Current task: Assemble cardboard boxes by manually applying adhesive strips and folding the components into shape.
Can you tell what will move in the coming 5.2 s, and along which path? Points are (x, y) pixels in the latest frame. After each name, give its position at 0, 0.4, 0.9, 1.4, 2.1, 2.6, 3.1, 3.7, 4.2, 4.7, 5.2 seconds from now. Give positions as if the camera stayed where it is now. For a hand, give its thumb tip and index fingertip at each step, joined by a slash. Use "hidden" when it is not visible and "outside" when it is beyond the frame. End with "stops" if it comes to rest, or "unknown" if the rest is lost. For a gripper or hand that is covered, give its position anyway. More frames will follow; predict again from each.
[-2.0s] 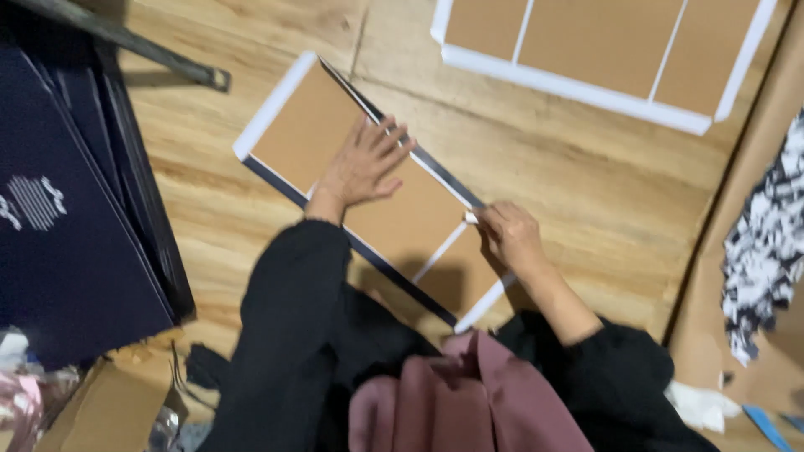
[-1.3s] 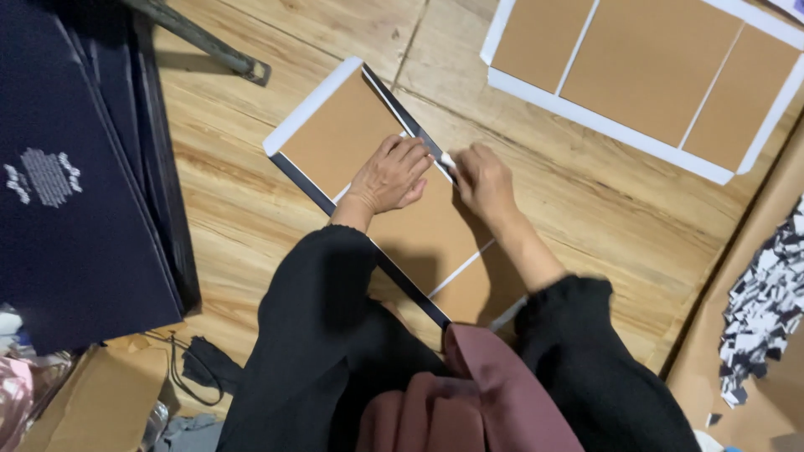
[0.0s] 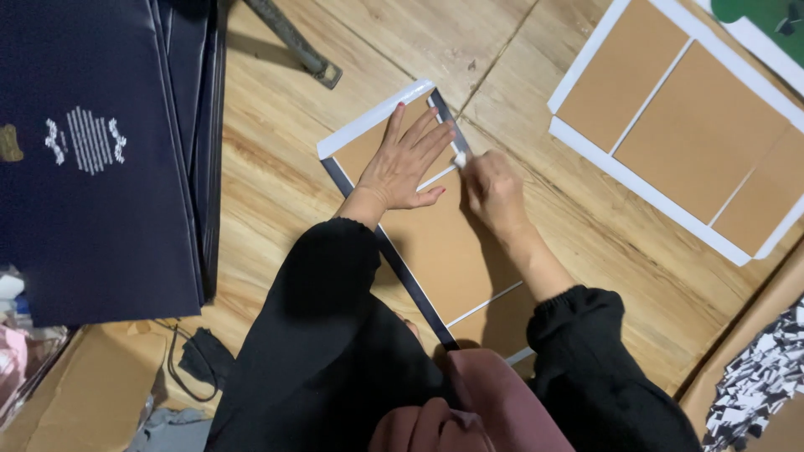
navy-covered cardboard panel: (430, 232) (434, 223) (438, 227) (450, 231) (453, 230) (459, 235) (468, 242) (453, 262) (430, 237) (438, 251) (453, 253)
small white folding tool: (461, 159) (443, 89) (448, 129) (519, 290) (498, 217) (544, 277) (584, 319) (709, 424) (709, 424) (687, 393) (621, 258)
left hand: (441, 188)/(453, 134) (444, 188)/(444, 136) (439, 176)/(439, 121) (449, 201)/(472, 151) (481, 231)/(473, 154) (486, 244)/(505, 190) (519, 303)/(546, 268) (536, 302)/(560, 250) (534, 274)/(553, 277) (538, 282)/(547, 287) (537, 317)/(561, 294)
right hand: (465, 174)/(469, 174) (443, 104)/(450, 97) (443, 139)/(447, 132) (507, 286)/(514, 287) (480, 214)/(485, 212) (527, 268)/(536, 274) (558, 302)/(564, 309) (630, 322)/(654, 317) (574, 315)/(599, 309) (631, 370)/(649, 366) (583, 251)/(587, 249)

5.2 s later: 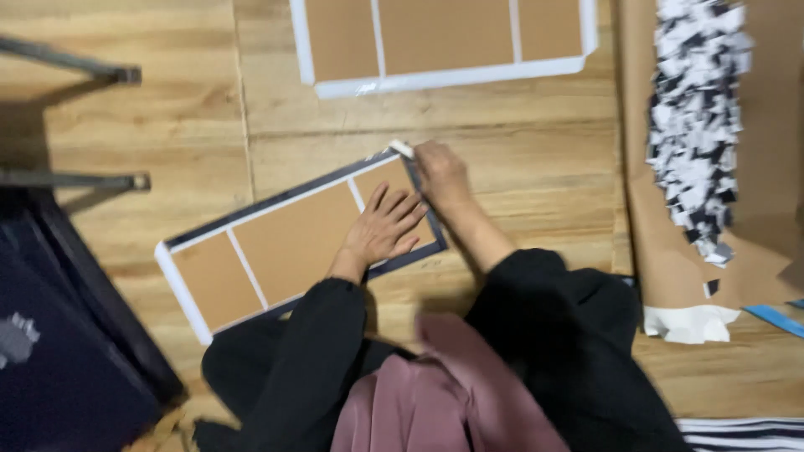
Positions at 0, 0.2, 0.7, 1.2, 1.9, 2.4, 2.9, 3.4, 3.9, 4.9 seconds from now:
navy-covered cardboard panel: (305, 239) (298, 240) (284, 249) (289, 248) (343, 326) (338, 234) (334, 224) (332, 221) (331, 208) (333, 212)
small white folding tool: (403, 149) (421, 201) (414, 194) (432, 251) (586, 238) (586, 238) (586, 238) (561, 231) (451, 129) (455, 179)
left hand: (420, 239)/(428, 207) (415, 235)/(418, 205) (410, 235)/(406, 184) (419, 244)/(429, 190) (279, 221)/(245, 189) (217, 232)/(188, 231) (439, 196)/(434, 161) (441, 214)/(464, 190) (445, 204)/(460, 187) (443, 201)/(445, 184)
right hand: (415, 162)/(415, 158) (435, 214)/(438, 215) (428, 206)/(434, 207) (446, 259)/(445, 260) (517, 230)/(475, 196) (469, 226)/(476, 204) (455, 232)/(467, 191) (562, 246)/(562, 207) (455, 136)/(452, 130) (463, 181)/(461, 184)

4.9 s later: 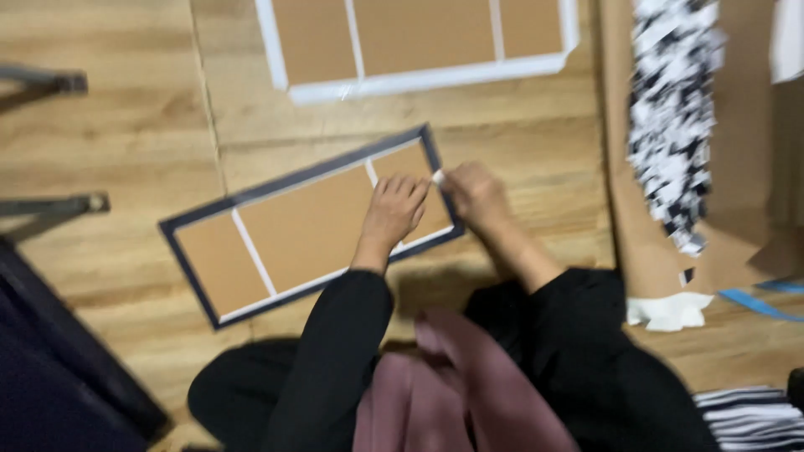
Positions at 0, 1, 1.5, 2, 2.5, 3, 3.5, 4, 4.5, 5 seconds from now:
navy-covered cardboard panel: (314, 226) (306, 240) (309, 240) (307, 323) (366, 360) outside (23, 399) outside stops
navy-covered cardboard panel: (421, 35) (421, 35) (421, 35) (421, 35) (421, 35) (421, 35) (421, 35) (406, 41) (422, 24) (383, 149)
small white folding tool: (438, 178) (489, 275) stops
left hand: (427, 201)/(428, 183) (321, 213)/(310, 193) (199, 259)/(178, 264) (141, 293)/(129, 261) (294, 321)/(257, 282) outside (141, 407)/(143, 388) (152, 309)/(148, 287) (298, 104)/(281, 93) (370, 172)/(354, 151)
right hand: (447, 180)/(445, 183) (456, 261)/(461, 246) (413, 205)/(422, 188) (501, 348)/(461, 340) (504, 405)/(495, 350) outside (282, 216)/(245, 188) (409, 72)/(436, 36) (424, 74)/(440, 33) (367, 229)/(375, 194)

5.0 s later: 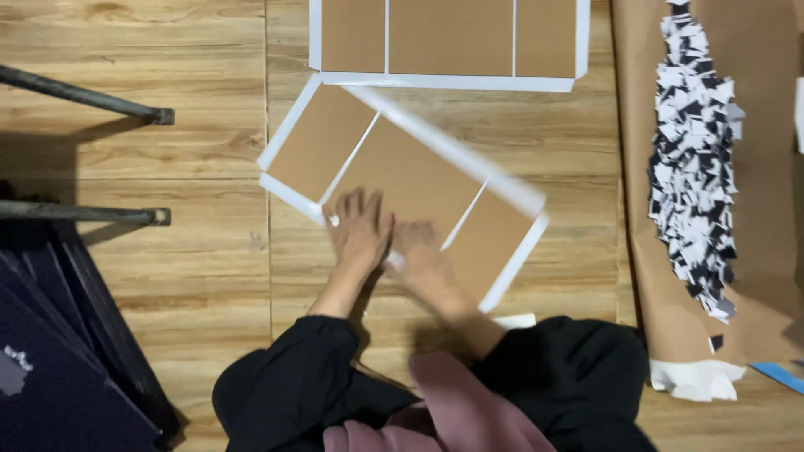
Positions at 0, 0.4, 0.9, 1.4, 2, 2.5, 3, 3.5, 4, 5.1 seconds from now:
navy-covered cardboard panel: (404, 195) (330, 261) (321, 242) (316, 256) (306, 249) (301, 248) (271, 253) (269, 252) (273, 258) (299, 255)
small white folding tool: (515, 321) (515, 321) (515, 321) (458, 272) (381, 204) (456, 280) (290, 177) (303, 201) (262, 164) (379, 220)
left hand: (392, 214)/(379, 195) (336, 280)/(314, 242) (398, 200)/(413, 189) (386, 258)/(387, 216) (375, 247)/(374, 217) (359, 243)/(363, 218) (354, 242)/(351, 222) (347, 238)/(343, 223) (351, 242)/(343, 233) (362, 239)/(350, 199)
right hand: (384, 267)/(395, 235) (425, 269)/(450, 223) (433, 267)/(443, 236) (448, 311)/(441, 268) (389, 207)/(382, 200) (469, 281)/(462, 278) (307, 181)/(308, 178) (320, 203)/(320, 194) (289, 168)/(291, 167) (396, 223)/(393, 214)

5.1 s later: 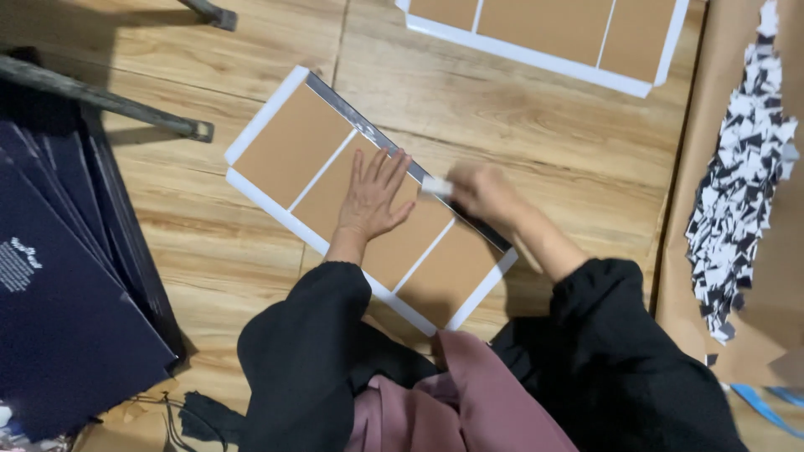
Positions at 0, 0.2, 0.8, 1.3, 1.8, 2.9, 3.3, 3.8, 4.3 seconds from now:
navy-covered cardboard panel: (368, 205) (371, 204) (383, 213) (517, 184) (419, 230) (391, 196) (389, 196) (382, 193) (377, 190)
small white folding tool: (437, 186) (437, 187) (517, 274) (645, 299) (645, 299) (629, 273) (524, 206) (482, 209) (462, 225)
left hand: (411, 202)/(411, 158) (406, 198)/(411, 159) (436, 251)/(466, 207) (538, 146)/(508, 122) (408, 173)/(354, 127) (444, 231)/(455, 190) (443, 227)/(454, 190) (440, 223)/(444, 186) (416, 202)/(423, 148)
right hand: (450, 193)/(449, 184) (452, 193)/(453, 194) (523, 280)/(526, 285) (586, 262)/(626, 236) (487, 263)/(496, 231) (635, 277)/(651, 261) (526, 226)/(531, 216) (481, 216)/(487, 213) (472, 234)/(474, 234)

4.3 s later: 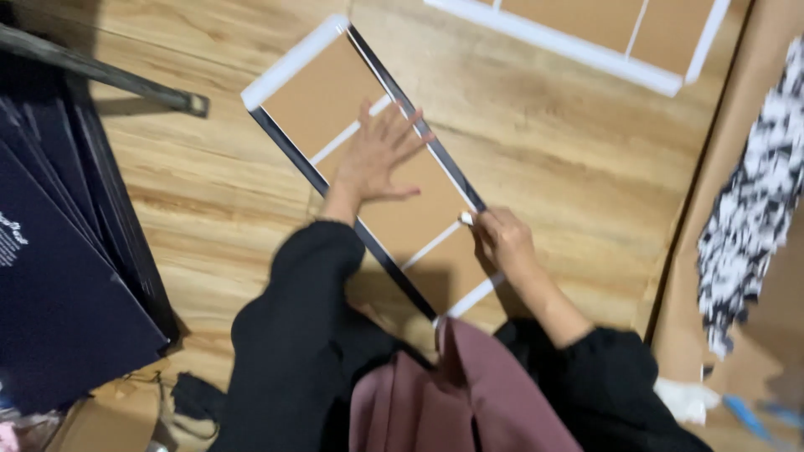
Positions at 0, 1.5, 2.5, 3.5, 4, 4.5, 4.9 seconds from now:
navy-covered cardboard panel: (381, 176) (376, 181) (388, 181) (384, 178) (368, 185) (369, 189) (378, 194)
small white folding tool: (467, 218) (352, 27) (492, 250) (590, 234) stops
left hand: (421, 191)/(432, 134) (410, 179)/(398, 132) (421, 183)/(421, 120) (427, 157)/(421, 111) (477, 207)/(523, 207) (503, 197)/(517, 197) (509, 214)/(526, 212)
right hand: (476, 227)/(479, 228) (357, 35)/(368, 34) (498, 254)/(506, 258) (524, 229)/(533, 214) (474, 223)/(510, 210) (479, 228)/(516, 216) (476, 228)/(518, 209)

